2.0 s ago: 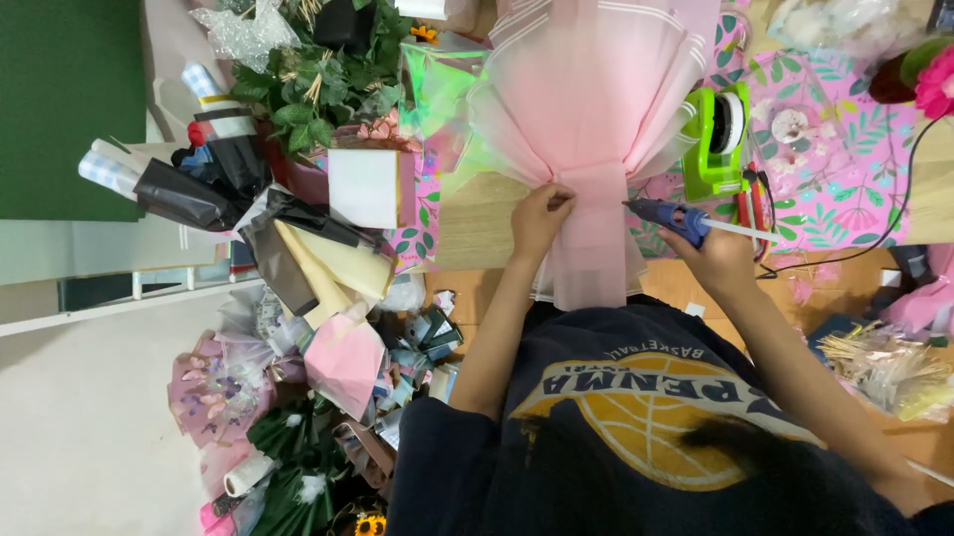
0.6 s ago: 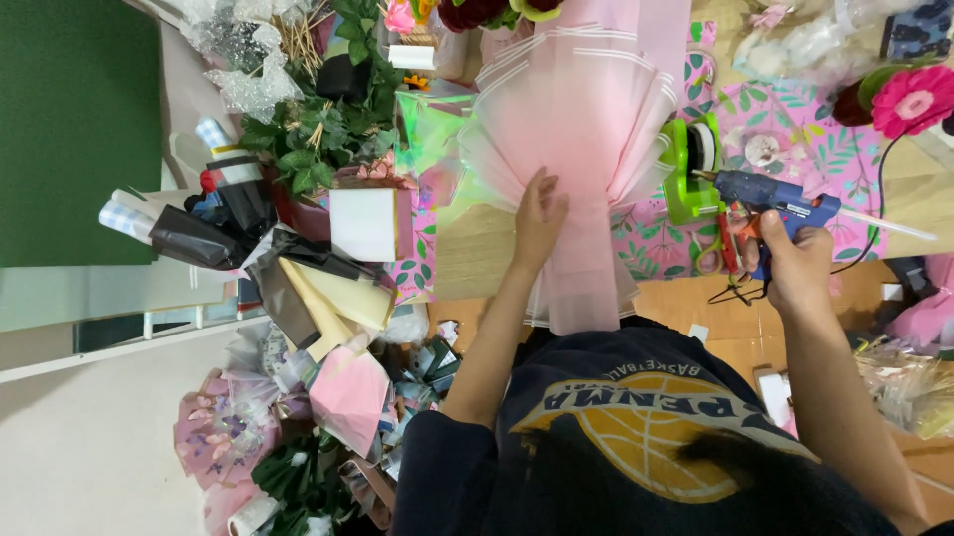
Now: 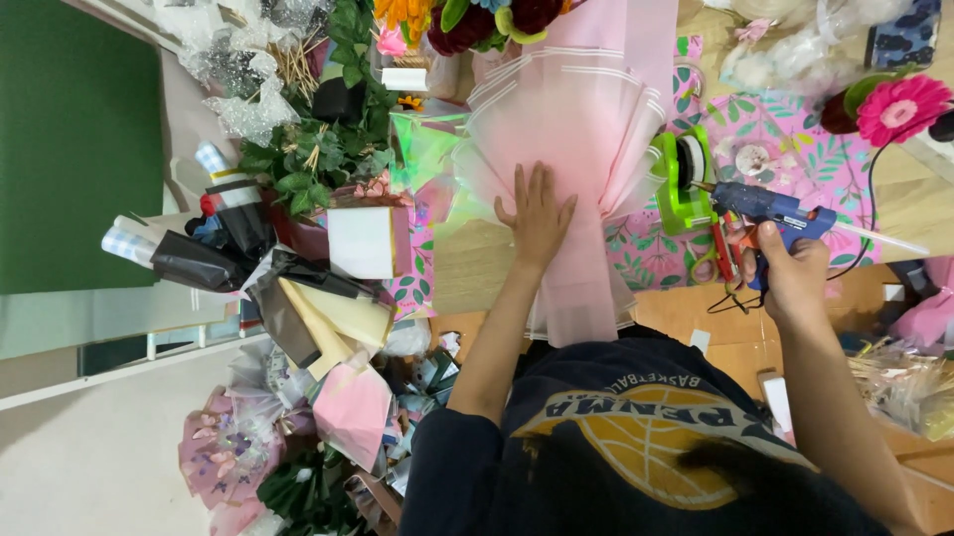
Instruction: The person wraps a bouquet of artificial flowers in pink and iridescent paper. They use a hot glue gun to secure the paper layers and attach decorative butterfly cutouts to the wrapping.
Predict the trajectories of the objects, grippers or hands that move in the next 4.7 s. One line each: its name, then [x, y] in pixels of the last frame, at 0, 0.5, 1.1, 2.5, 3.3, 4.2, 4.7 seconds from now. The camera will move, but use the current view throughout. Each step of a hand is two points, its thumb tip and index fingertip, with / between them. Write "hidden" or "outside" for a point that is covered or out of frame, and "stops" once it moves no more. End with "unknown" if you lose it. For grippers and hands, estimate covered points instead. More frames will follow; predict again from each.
blue hot glue gun: [772, 211] [776, 213] [780, 226] [600, 235] [596, 226] [616, 226] [648, 231]
left hand: [573, 195]/[547, 167] [601, 183]/[574, 145] [559, 229]/[555, 230] [557, 236]/[533, 223] stops
right hand: [763, 220]/[753, 256] [771, 224]/[754, 262] [773, 235]/[760, 259] [593, 247]/[610, 235] [586, 238]/[608, 228] [607, 234]/[633, 228] [637, 245]/[668, 250]

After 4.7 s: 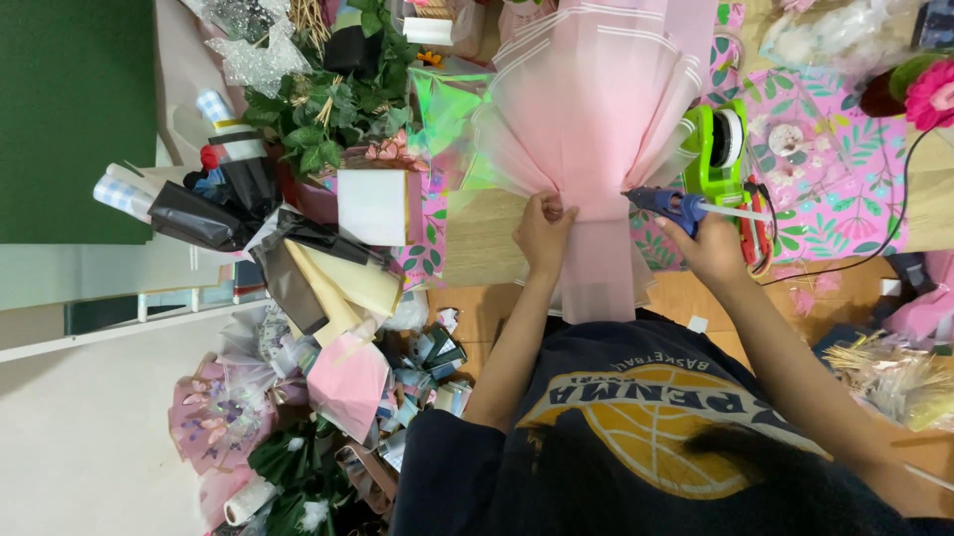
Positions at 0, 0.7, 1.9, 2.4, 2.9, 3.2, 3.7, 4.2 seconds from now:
blue hot glue gun: [669, 207] [711, 192] [797, 188] [795, 179] [793, 173] [794, 173] [801, 175] [804, 177]
left hand: [577, 211]/[557, 197] [576, 213]/[558, 199] [576, 219]/[568, 226] [576, 211]/[567, 209] [580, 229]/[575, 230] [539, 244]/[568, 241] [579, 235]/[581, 227] [571, 255]/[580, 228]
right hand: [658, 222]/[689, 228] [696, 206]/[715, 219] [790, 196]/[770, 222] [787, 187]/[761, 216] [786, 181]/[770, 222] [785, 181]/[771, 227] [795, 183]/[772, 211] [796, 185]/[781, 221]

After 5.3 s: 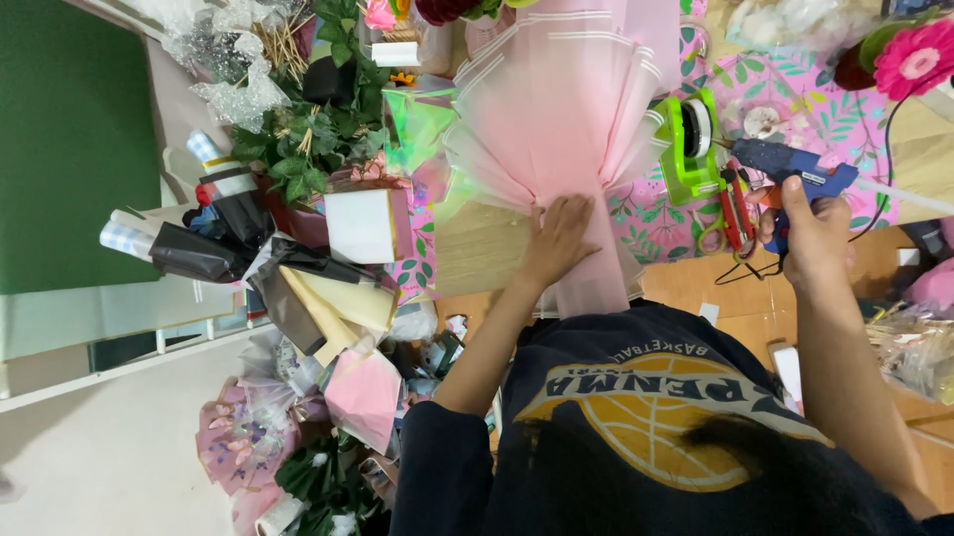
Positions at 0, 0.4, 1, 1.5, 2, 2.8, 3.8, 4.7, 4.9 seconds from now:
blue hot glue gun: [792, 167] [792, 163] [789, 158] [786, 159] [797, 162] [868, 162] [804, 159] [812, 174] [812, 174]
pink paper-wrapped butterfly bouquet: [563, 156] [563, 156] [563, 156] [563, 156] [563, 156] [563, 156] [563, 156] [563, 171] [569, 178]
left hand: [597, 247]/[589, 200] [599, 247]/[593, 207] [613, 295]/[613, 241] [585, 292]/[570, 254] [566, 278]/[551, 253] [592, 225]/[550, 184] [493, 227]/[478, 212] [568, 242]/[545, 229] [572, 268]/[539, 244]
right hand: [788, 174]/[764, 205] [790, 172]/[764, 208] [792, 167]/[778, 200] [793, 164]/[775, 196] [806, 165]/[778, 202] [827, 177]/[847, 183] [781, 177]/[811, 188] [587, 234]/[602, 214] [595, 253]/[611, 222]

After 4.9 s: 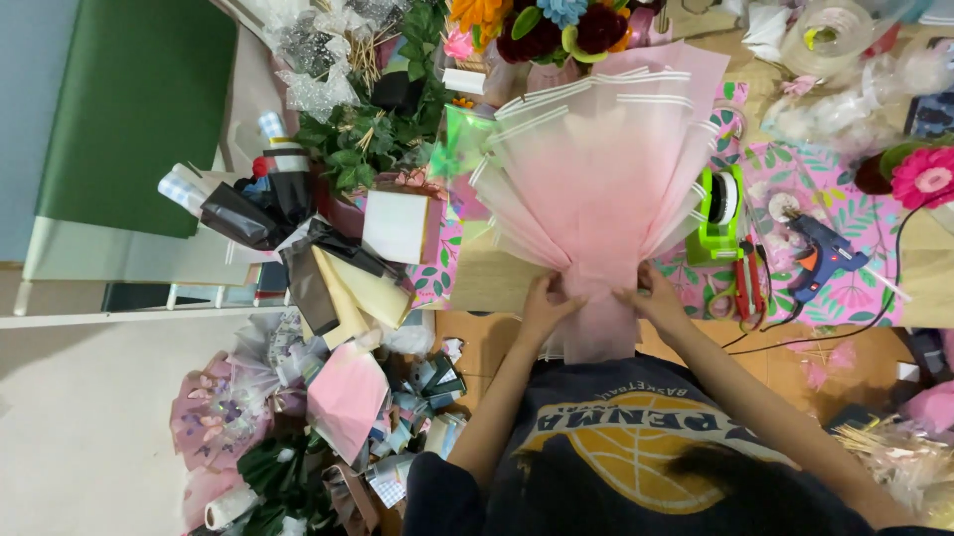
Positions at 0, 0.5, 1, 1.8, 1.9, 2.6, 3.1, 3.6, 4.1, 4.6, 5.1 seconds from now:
blue hot glue gun: [824, 249] [824, 249] [824, 249] [833, 243] [828, 245] [897, 271] [810, 265] [718, 228] [703, 207] [705, 204] [714, 223]
pink paper-wrapped butterfly bouquet: [599, 216] [623, 220] [566, 259] [574, 243] stops
left hand: [588, 297]/[558, 272] [521, 292]/[504, 278] [519, 299]/[518, 284] [592, 293]/[586, 274] [643, 262]/[649, 238] [642, 206]/[668, 195] [662, 188]/[665, 196] [633, 219]/[652, 206] [643, 222]/[652, 209] [644, 219]/[652, 208] [630, 238]/[648, 216]
right hand: [612, 288]/[630, 265] [600, 259]/[608, 262] [725, 276]/[735, 267] [807, 274]/[847, 269] [789, 271]/[828, 279] [826, 304]/[858, 290] [775, 288]/[783, 291] [691, 253]/[709, 277] [686, 227]/[699, 247] [690, 226]/[703, 245] [697, 242]/[711, 270]

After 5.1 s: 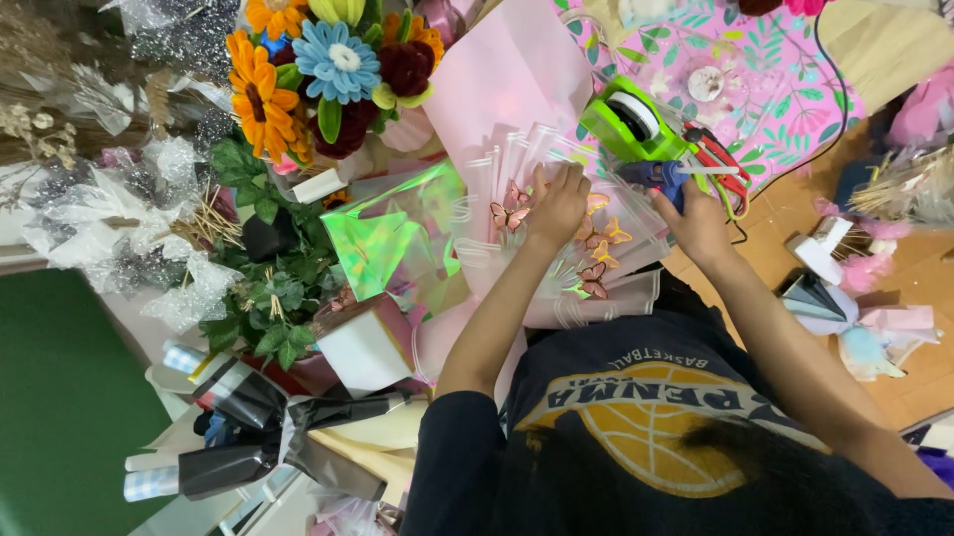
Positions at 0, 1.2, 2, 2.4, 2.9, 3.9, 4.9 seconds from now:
blue hot glue gun: [656, 177] [839, 166] [846, 176] [860, 189] [813, 214] [689, 202] [698, 205]
left hand: [581, 211]/[582, 184] [616, 208]/[610, 174] [623, 222]/[613, 172] [621, 198]/[617, 199] [647, 201]/[653, 182] [620, 201]/[619, 184] [627, 208]/[623, 205]
right hand: [648, 194]/[677, 204] [849, 183]/[813, 200] [854, 194]/[827, 208] [870, 206]/[830, 195] [812, 228]/[803, 247] [686, 218]/[710, 222] [697, 222]/[719, 229]

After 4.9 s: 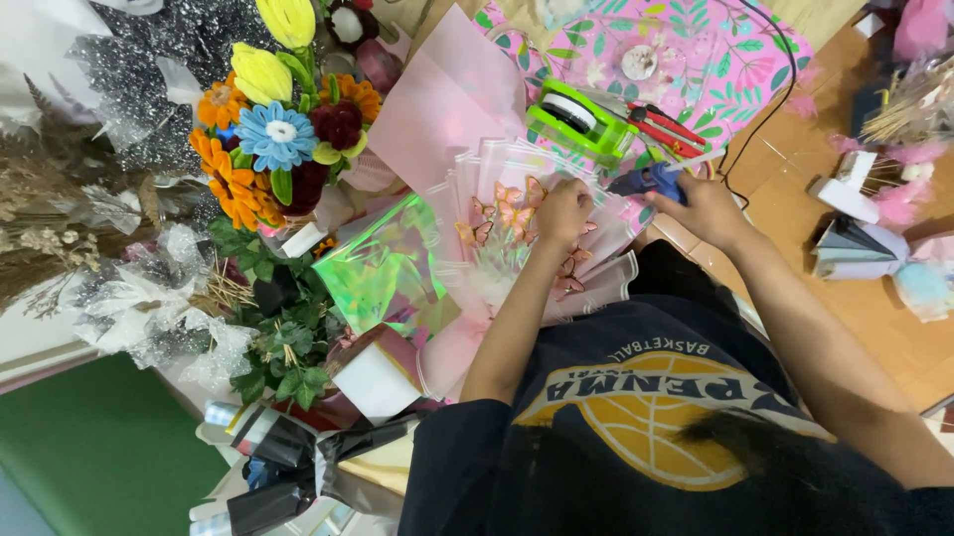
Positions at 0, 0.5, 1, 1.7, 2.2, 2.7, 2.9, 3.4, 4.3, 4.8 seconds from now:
blue hot glue gun: [650, 182] [648, 183] [711, 166] [739, 158] [600, 159] [532, 132] [535, 131] [540, 131] [603, 98] [719, 69]
left hand: [590, 197]/[587, 195] [592, 199]/[589, 198] [591, 214]/[600, 203] [554, 177]/[553, 164] [517, 167]/[508, 158] [516, 170]/[519, 173] [515, 167]/[519, 172] [512, 166]/[520, 172] [525, 173]/[516, 158] [428, 153]/[426, 150]
right hand: [651, 199]/[678, 200] [646, 200]/[675, 202] [713, 176]/[705, 198] [740, 171]/[740, 195] [600, 170]/[613, 199] [529, 146]/[556, 143] [531, 146]/[556, 138] [536, 145]/[562, 139] [609, 108]/[618, 128] [721, 75]/[730, 89]

